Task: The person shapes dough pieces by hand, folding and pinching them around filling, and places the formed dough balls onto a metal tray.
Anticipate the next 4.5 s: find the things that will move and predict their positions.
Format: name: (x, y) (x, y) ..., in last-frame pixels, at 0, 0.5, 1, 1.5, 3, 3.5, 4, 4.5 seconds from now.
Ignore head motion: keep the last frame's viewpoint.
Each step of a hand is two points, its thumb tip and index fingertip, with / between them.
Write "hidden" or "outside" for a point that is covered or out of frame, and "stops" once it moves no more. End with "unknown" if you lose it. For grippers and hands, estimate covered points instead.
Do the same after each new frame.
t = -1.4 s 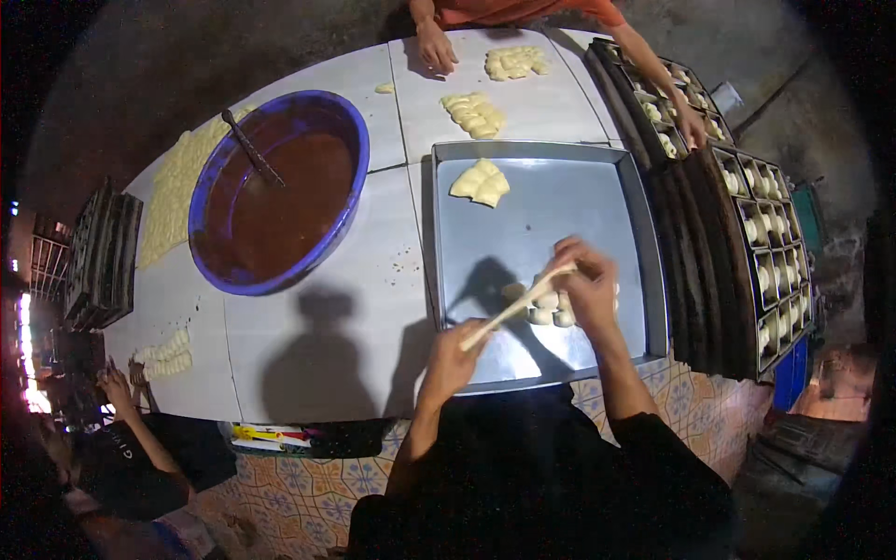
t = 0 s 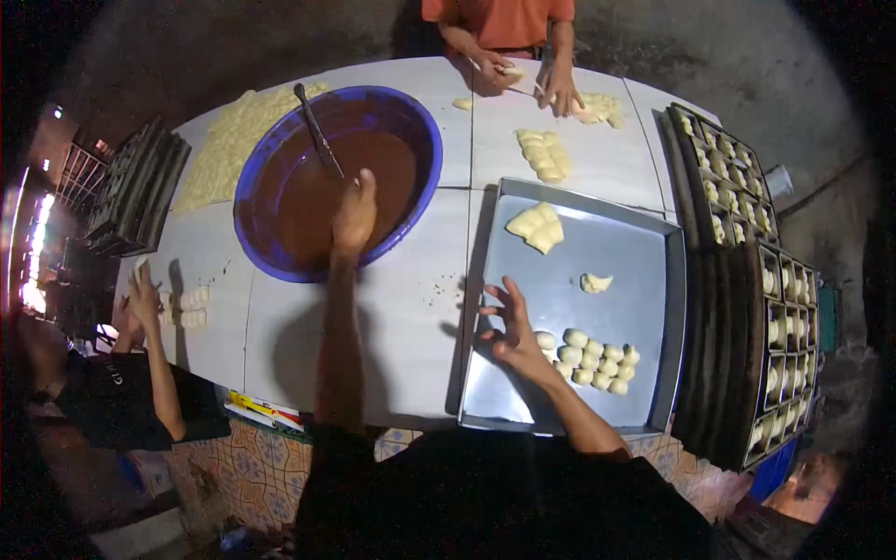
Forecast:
pale dough piece: (358, 182) (478, 310) (517, 359) (527, 392) hidden hidden hidden hidden
pale dough piece: (596, 283) (596, 283) (596, 283) (596, 283) (516, 330) (387, 218) (475, 321) (507, 375)
left hand: (367, 171)/(364, 173) (440, 279)/(471, 279) (509, 359)/(508, 348) (515, 378)/(507, 357) (408, 331)/(491, 310) (385, 186)/(390, 231) (484, 334)/(481, 311) (506, 362)/(498, 350)
right hand: (491, 345)/(507, 274) (498, 308)/(485, 305) (522, 355)/(519, 341) (530, 375)/(514, 357) (501, 368)/(501, 288) (497, 339)/(499, 284) (494, 345)/(489, 319) (512, 371)/(510, 346)

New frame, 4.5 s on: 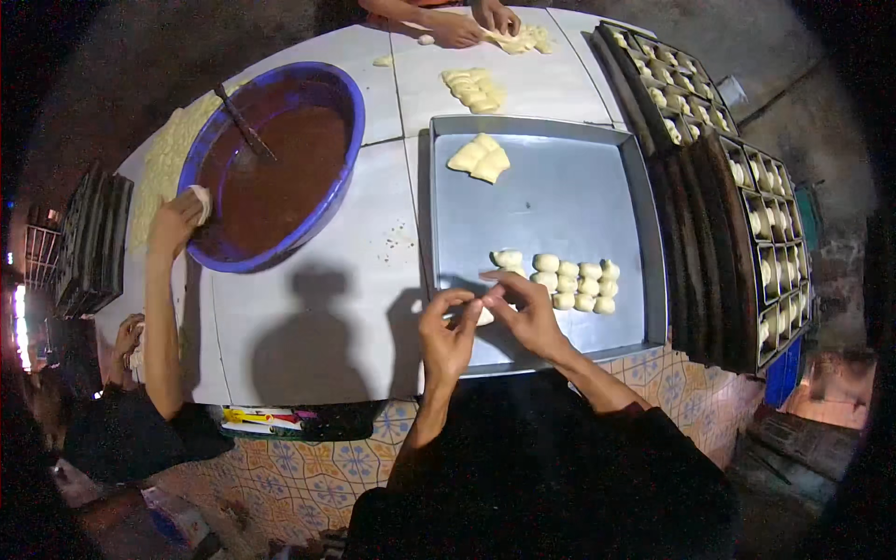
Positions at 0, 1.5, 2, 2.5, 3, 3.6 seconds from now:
pale dough piece: (480, 314) (483, 291) hidden hidden hidden hidden
pale dough piece: hidden (441, 274) (467, 279) (368, 190) (388, 219) (487, 294)
small dough wedge: hidden (595, 173) (567, 201) stops
left hand: (476, 300)/(465, 290) (442, 276)/(448, 269) (465, 287)/(459, 275) (307, 194)/(349, 176) (318, 204)/(363, 190) (477, 291)/(478, 282)
right hand: (485, 309)/(477, 283) (579, 196)/(585, 184) (478, 260)/(467, 246) (482, 284)/(463, 209) (461, 245)/(437, 231) (489, 284)/(482, 272)

